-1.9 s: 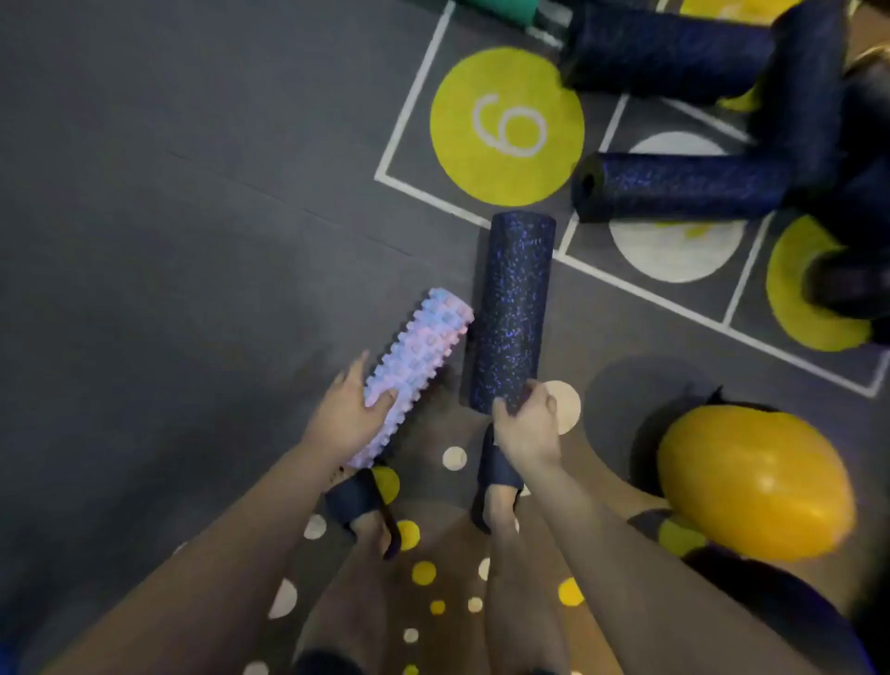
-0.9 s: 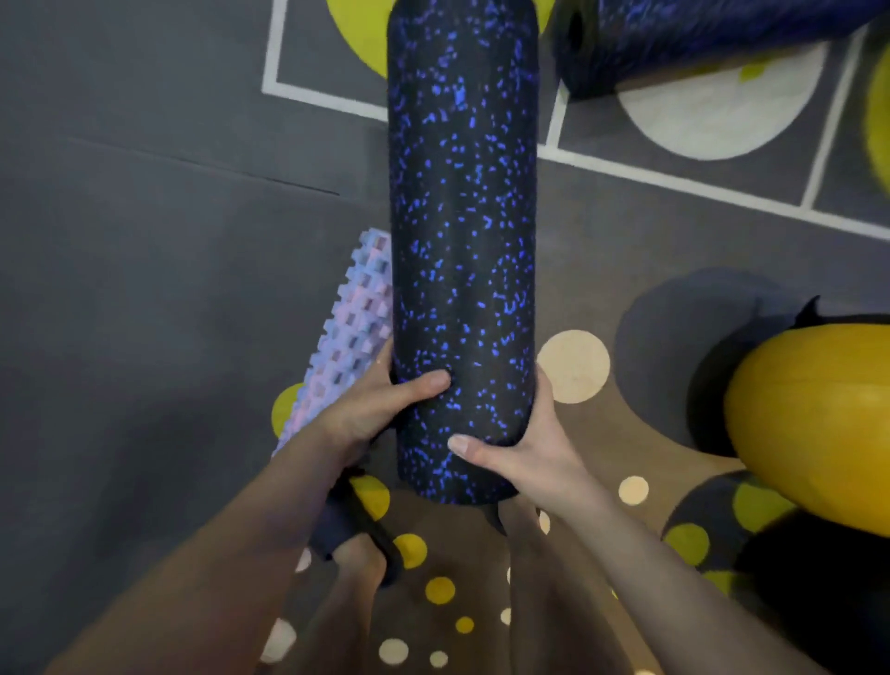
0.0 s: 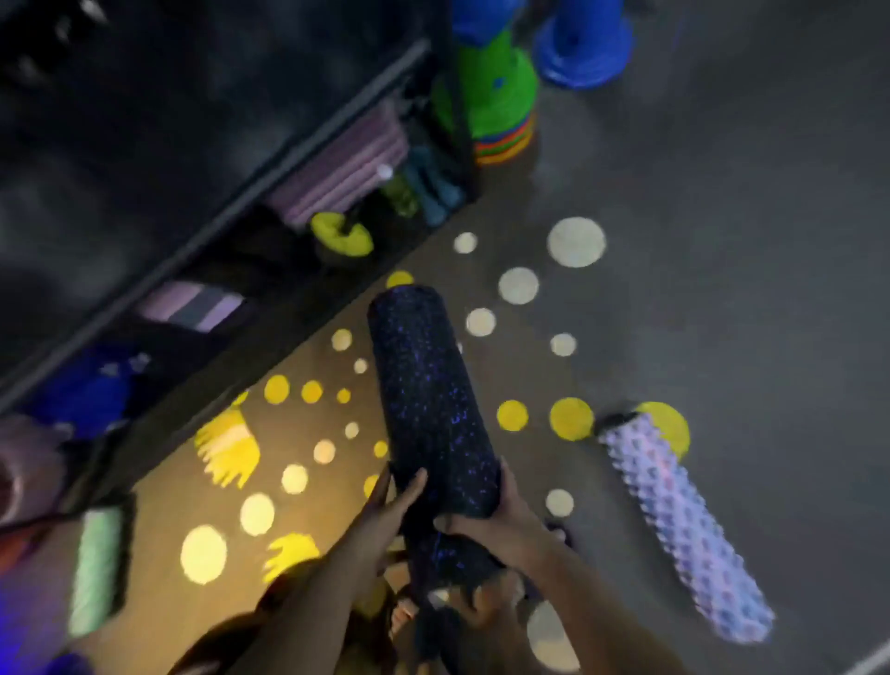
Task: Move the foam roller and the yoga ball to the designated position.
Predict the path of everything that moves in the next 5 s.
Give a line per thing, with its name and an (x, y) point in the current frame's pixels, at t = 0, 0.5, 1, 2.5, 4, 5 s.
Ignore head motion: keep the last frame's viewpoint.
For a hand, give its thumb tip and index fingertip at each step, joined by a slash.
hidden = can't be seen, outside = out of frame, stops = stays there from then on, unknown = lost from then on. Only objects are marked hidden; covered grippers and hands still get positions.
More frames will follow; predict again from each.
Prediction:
black foam roller with blue speckles: (435, 431) (375, 461) (435, 483) (448, 493) (428, 590) (428, 590)
pink and lilac knobbly foam roller: (687, 529) (687, 529) (687, 529) (487, 458) (471, 598) (471, 598)
large black 3 kg ball: (243, 647) (243, 647) (243, 647) (243, 647) outside outside
left hand: (432, 466)/(407, 457) (349, 546)/(353, 511) (464, 639)/(464, 608) (487, 508)/(435, 485) outside outside
right hand: (436, 531)/(480, 457) (405, 476)/(416, 443) (606, 625)/(607, 587) (465, 447)/(461, 425) (394, 607)/(369, 595) outside

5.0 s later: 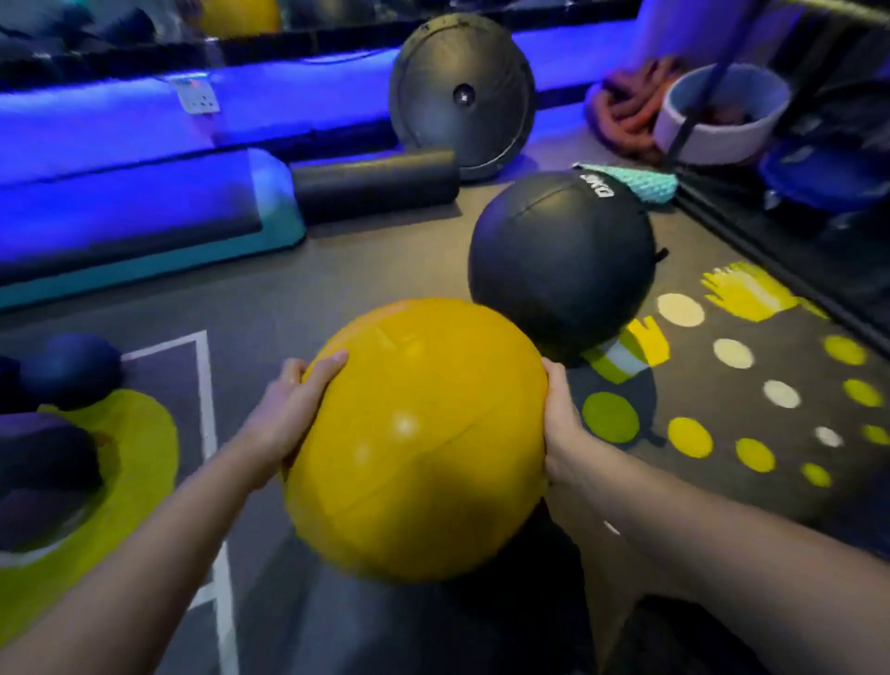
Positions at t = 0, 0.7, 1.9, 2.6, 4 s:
large black 3 kg ball: (562, 262) (609, 257) (718, 179) stops
large yellow 2 kg ball: (417, 438) (818, 375) (806, 308) hidden hidden
black and purple medicine ball: (35, 480) (35, 480) (35, 480) (35, 480) (7, 562)
left hand: (342, 347)/(329, 371) (685, 309)/(678, 268) (623, 329)/(634, 304) (277, 432)/(274, 407) outside
right hand: (542, 353)/(524, 385) (771, 403)/(809, 348) (807, 282)/(828, 280) (376, 424)/(372, 383) (28, 461)/(128, 441)

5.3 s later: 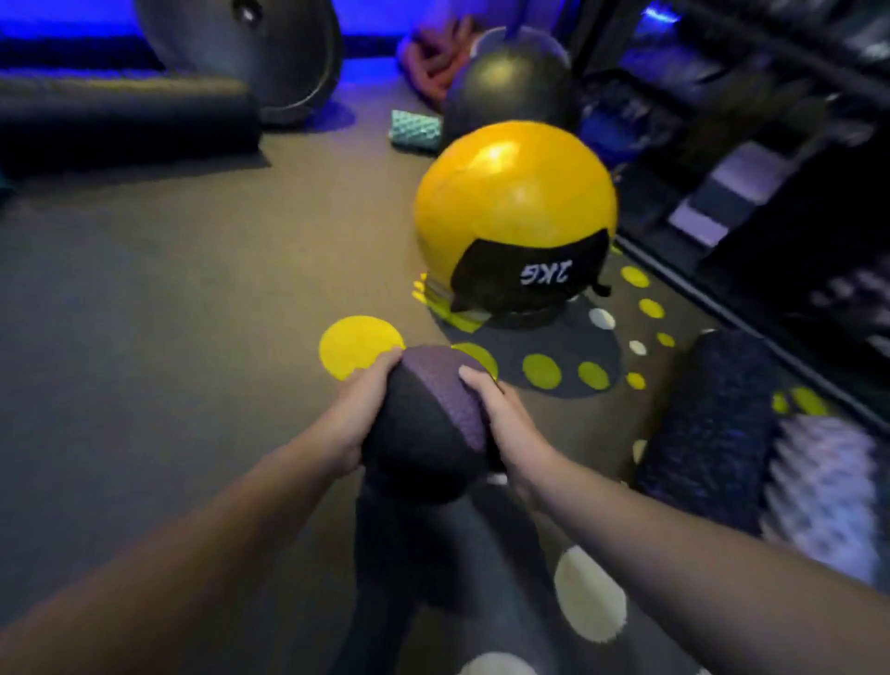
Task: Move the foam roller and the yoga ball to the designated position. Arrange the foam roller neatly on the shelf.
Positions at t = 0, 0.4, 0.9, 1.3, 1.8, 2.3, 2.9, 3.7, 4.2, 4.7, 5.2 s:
black and purple medicine ball: (431, 423) (539, 425) (534, 381) (528, 358) stops
small blue ball: outside outside outside outside outside outside outside (584, 470) (591, 472) stops
left hand: (407, 357)/(424, 389) (519, 393)/(515, 383) (331, 349)/(346, 348) (54, 370)/(74, 356) outside outside outside (486, 483)/(511, 431) (256, 460)/(263, 427) unknown
right hand: (454, 372)/(462, 378) (610, 385)/(618, 391) (470, 365)/(471, 337) (277, 373)/(295, 325) outside outside outside/(21, 431) (550, 493)/(597, 433) (433, 440)/(460, 419) unknown

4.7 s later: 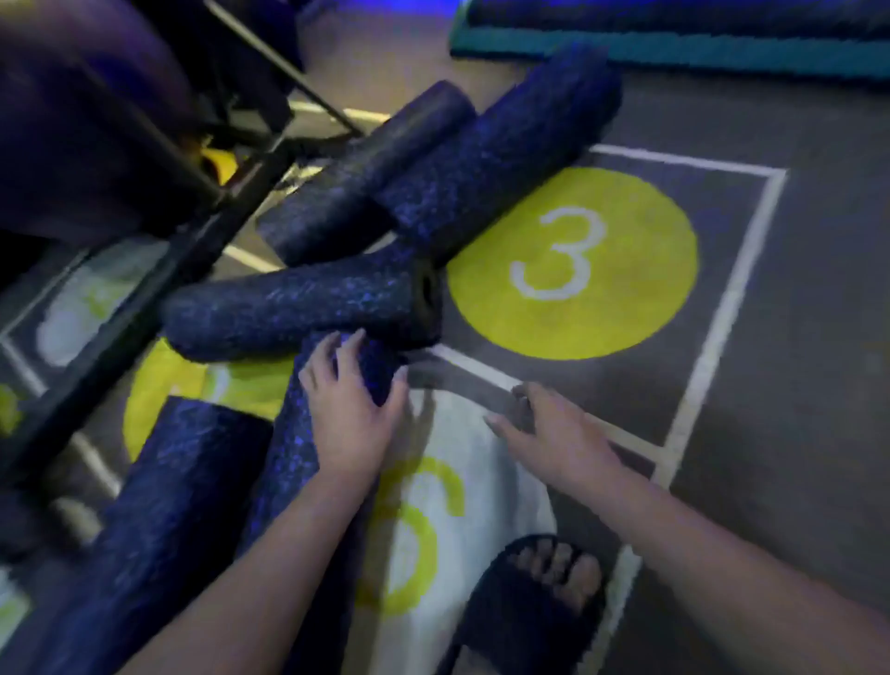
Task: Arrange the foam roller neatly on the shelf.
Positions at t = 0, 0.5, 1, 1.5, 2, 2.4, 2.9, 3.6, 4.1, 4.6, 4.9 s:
black foam roller with blue speckles: (313, 501) (317, 466) (473, 372) (620, 360) outside hidden hidden hidden hidden hidden hidden
black foam roller with blue speckles: (303, 306) (303, 306) (303, 306) (366, 291) (804, 390) outside outside outside outside hidden hidden
left hand: (404, 372)/(358, 343) (361, 450)/(265, 371) (461, 309)/(454, 274) (462, 339)/(460, 216) outside outside unknown
right hand: (485, 415)/(514, 403) (316, 512)/(388, 422) (472, 352)/(555, 320) (631, 325)/(690, 320) outside unknown

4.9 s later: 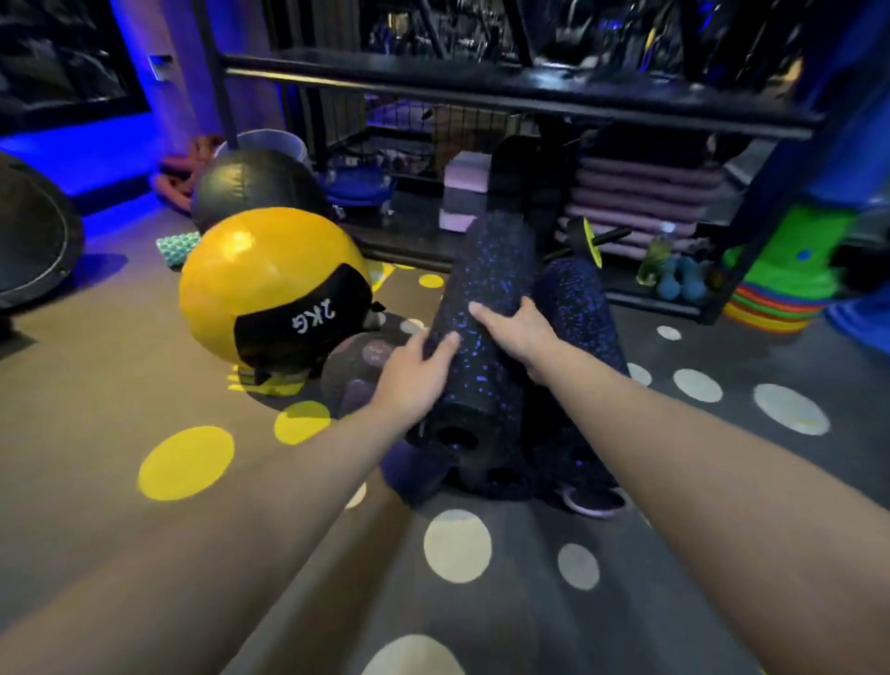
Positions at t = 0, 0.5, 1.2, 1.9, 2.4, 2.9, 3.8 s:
black foam roller with blue speckles: (483, 334) (451, 398) stops
black foam roller with blue speckles: hidden hidden hidden hidden outside (508, 238) (488, 358)
left hand: (456, 335)/(439, 332) (357, 386)/(364, 398) unknown
right hand: (457, 299)/(505, 306) (380, 343)/(383, 330) outside unknown

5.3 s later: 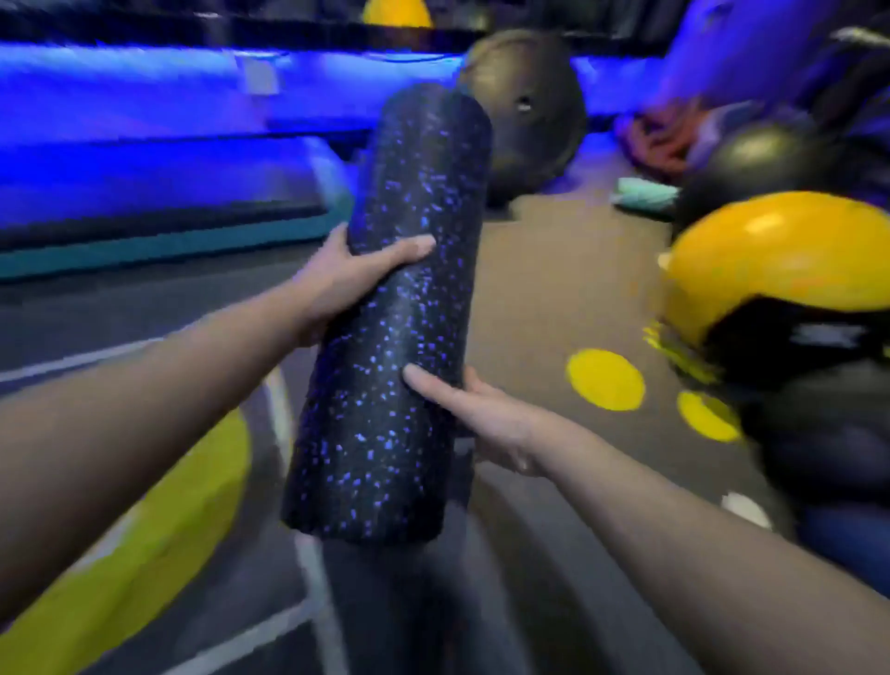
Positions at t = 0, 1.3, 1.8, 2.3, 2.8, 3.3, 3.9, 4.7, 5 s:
black foam roller with blue speckles: (394, 317) outside outside hidden hidden hidden hidden hidden hidden
left hand: (435, 254)/(407, 241) outside unknown
right hand: (397, 371)/(431, 356) outside unknown

